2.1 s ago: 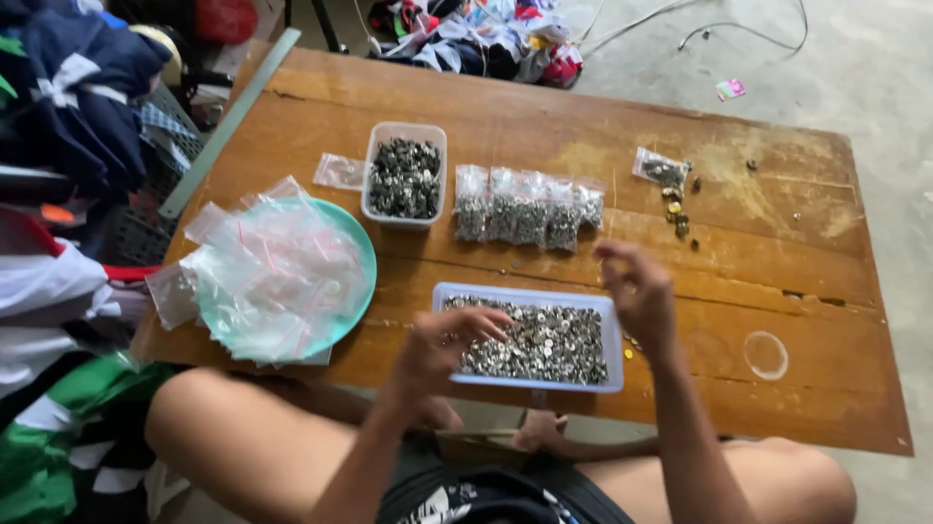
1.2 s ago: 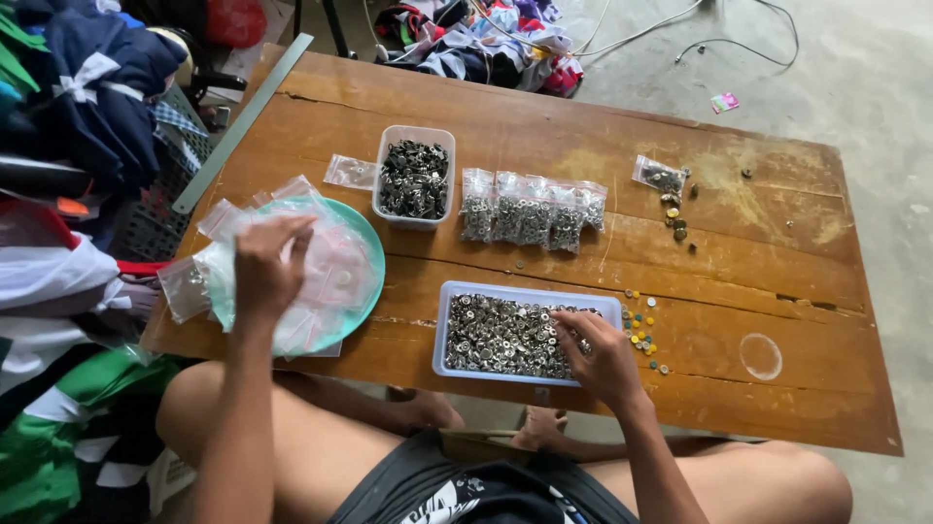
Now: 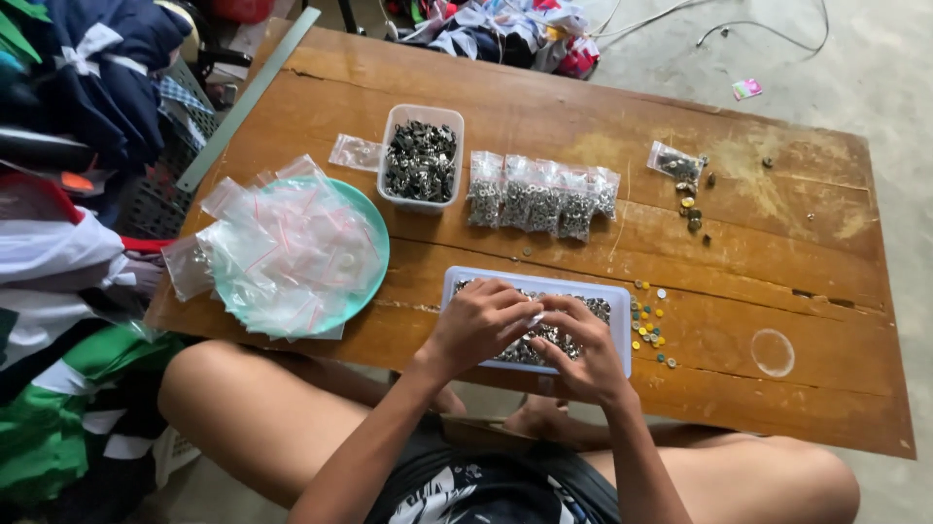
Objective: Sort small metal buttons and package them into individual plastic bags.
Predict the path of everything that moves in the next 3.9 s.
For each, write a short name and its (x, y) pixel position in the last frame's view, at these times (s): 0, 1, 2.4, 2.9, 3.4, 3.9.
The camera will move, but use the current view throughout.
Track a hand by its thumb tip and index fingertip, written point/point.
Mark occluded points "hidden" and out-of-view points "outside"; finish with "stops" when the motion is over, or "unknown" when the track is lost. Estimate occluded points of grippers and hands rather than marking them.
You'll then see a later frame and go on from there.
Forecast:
left hand: (535, 318)/(536, 312) (522, 309)/(528, 286) (540, 328)/(538, 279) (530, 339)/(539, 297) (534, 336)/(537, 298) (532, 338)/(539, 289)
right hand: (532, 341)/(528, 321) (581, 304)/(557, 309) (540, 339)/(526, 310) (529, 339)/(532, 342) (568, 306)/(560, 305) (542, 322)/(531, 309)

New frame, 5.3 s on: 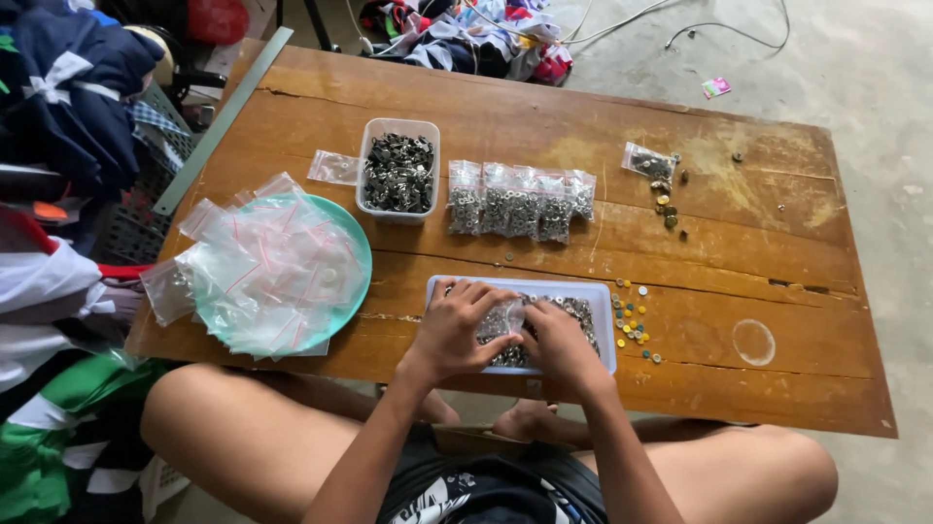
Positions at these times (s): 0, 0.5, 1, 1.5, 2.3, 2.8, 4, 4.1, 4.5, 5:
small clear zip bag: (501, 320) (498, 325) (502, 324) (503, 323) (503, 322) (507, 322) (488, 295) (487, 294) (488, 300) (493, 307)
left hand: (516, 342)/(518, 297) (515, 346)/(515, 301) (517, 348)/(515, 301) (516, 347)/(515, 300) (517, 345)/(515, 301) (519, 343)/(518, 305) (511, 314)/(499, 276) (510, 311)/(496, 273) (515, 322)/(500, 273) (517, 331)/(507, 284)
right hand: (514, 329)/(517, 319) (568, 337)/(550, 316) (549, 332)/(540, 323) (546, 323)/(537, 310) (545, 332)/(537, 322) (556, 321)/(533, 307) (518, 319)/(536, 297) (498, 319)/(521, 298) (510, 334)/(508, 328) (538, 332)/(525, 320)

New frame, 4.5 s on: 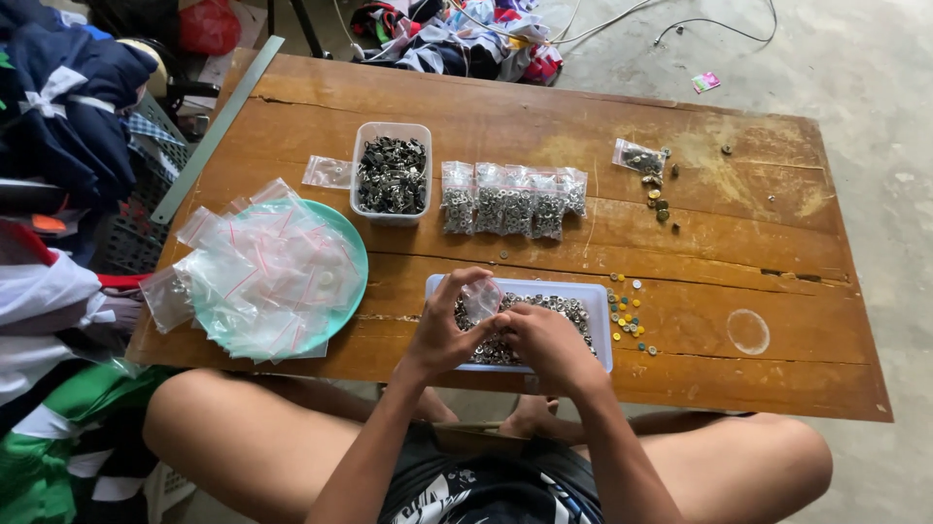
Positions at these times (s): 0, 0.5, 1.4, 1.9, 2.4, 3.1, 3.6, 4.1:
small clear zip bag: (480, 300) (485, 307) (492, 310) (496, 316) (497, 323) (490, 316) (497, 316) (498, 321)
left hand: (507, 321)/(491, 272) (510, 329)/(498, 283) (514, 333)/(505, 285) (514, 337)/(513, 290) (519, 343)/(515, 298) (517, 337)/(502, 295) (517, 338)/(512, 292) (516, 342)/(517, 292)
right hand: (504, 333)/(502, 327) (531, 330)/(518, 318) (530, 318)/(525, 320) (530, 313)/(525, 298) (521, 314)/(516, 305) (514, 340)/(509, 322) (528, 322)/(518, 316) (523, 314)/(520, 304)

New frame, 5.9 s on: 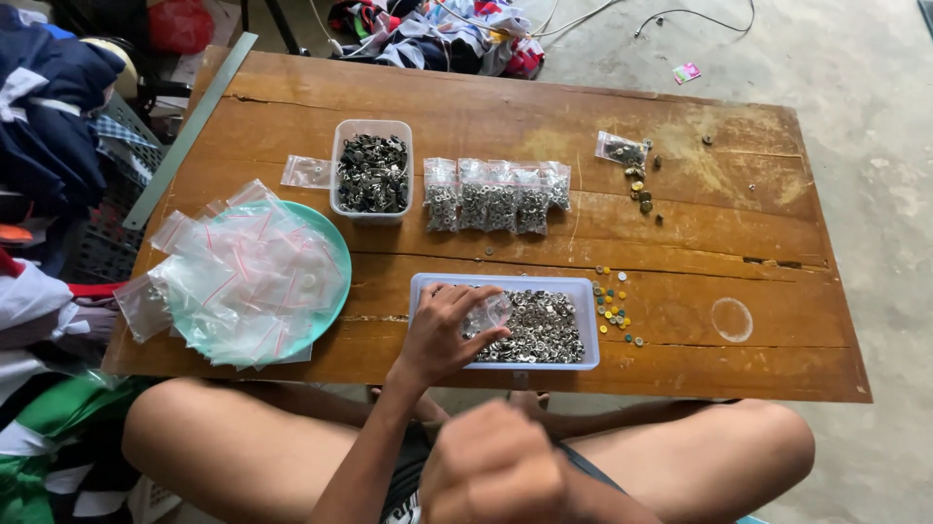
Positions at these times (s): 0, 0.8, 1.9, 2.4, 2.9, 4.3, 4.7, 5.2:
right hand: outside/(435, 519) (528, 309)/(521, 303) (512, 324)/(504, 308) (518, 321)/(505, 302) (524, 294)/(520, 286) (525, 310)/(516, 296) (516, 322)/(503, 304) (515, 323)/(502, 310)

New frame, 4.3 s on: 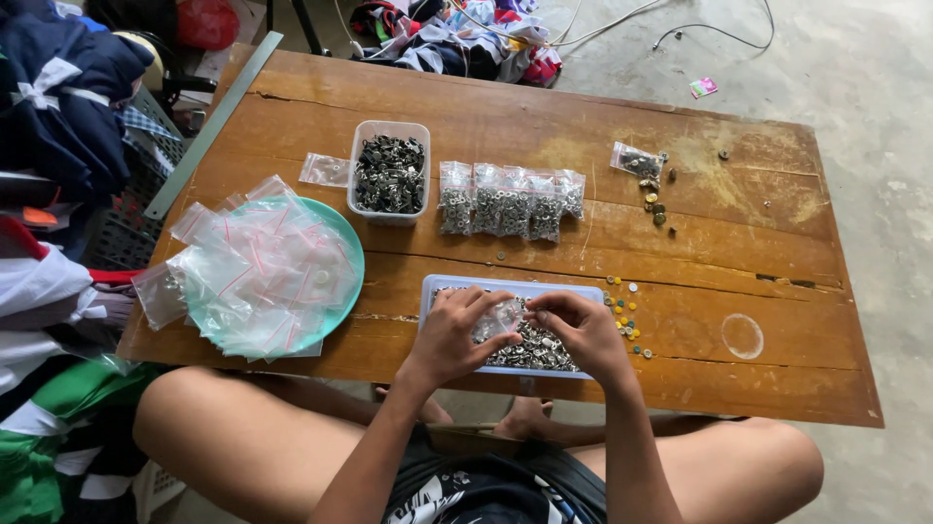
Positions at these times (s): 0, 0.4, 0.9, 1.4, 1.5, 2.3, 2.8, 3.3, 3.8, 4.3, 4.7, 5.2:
small clear zip bag: (497, 320) (498, 328) (499, 326) (499, 323) (492, 312) (478, 301) (484, 305) (499, 323) (497, 324) (477, 302) (482, 302) (491, 309)
left hand: (517, 339)/(516, 296) (519, 346)/(519, 303) (519, 344)/(519, 302) (519, 340)/(521, 301) (514, 329)/(506, 303) (504, 319)/(485, 288) (508, 322)/(495, 291) (516, 343)/(511, 304) (517, 341)/(513, 305) (503, 313)/(500, 282) (504, 318)/(498, 272) (513, 323)/(503, 292)
right hand: (537, 315)/(529, 301) (528, 327)/(516, 308) (527, 328)/(515, 314) (528, 320)/(522, 309) (536, 309)/(530, 298) (515, 332)/(500, 326) (531, 323)/(526, 311) (540, 313)/(528, 301) (519, 316)/(515, 300) (529, 322)/(536, 297) (508, 331)/(495, 318) (528, 325)/(524, 309)

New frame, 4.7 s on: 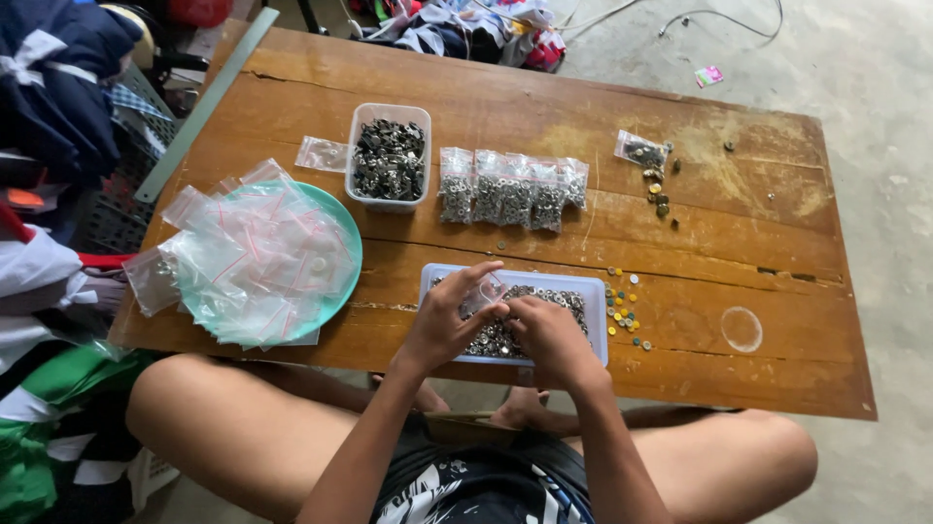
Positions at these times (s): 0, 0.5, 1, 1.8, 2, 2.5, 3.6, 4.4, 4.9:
small clear zip bag: (484, 294) (493, 302) (502, 309) (501, 314) (501, 317) (502, 325) (493, 307) stops
left hand: (507, 311)/(501, 264) (515, 316)/(506, 284) (525, 328)/(513, 292) (522, 330)/(517, 298) (523, 331)/(521, 299) (522, 338)/(524, 309) (519, 326)/(510, 296) stops
right hand: (509, 323)/(497, 310) (530, 317)/(526, 301) (529, 323)/(523, 308) (546, 317)/(535, 295) (543, 320)/(525, 304) (536, 324)/(520, 310) (511, 323)/(519, 296) (536, 315)/(524, 306) (542, 307)/(534, 297)

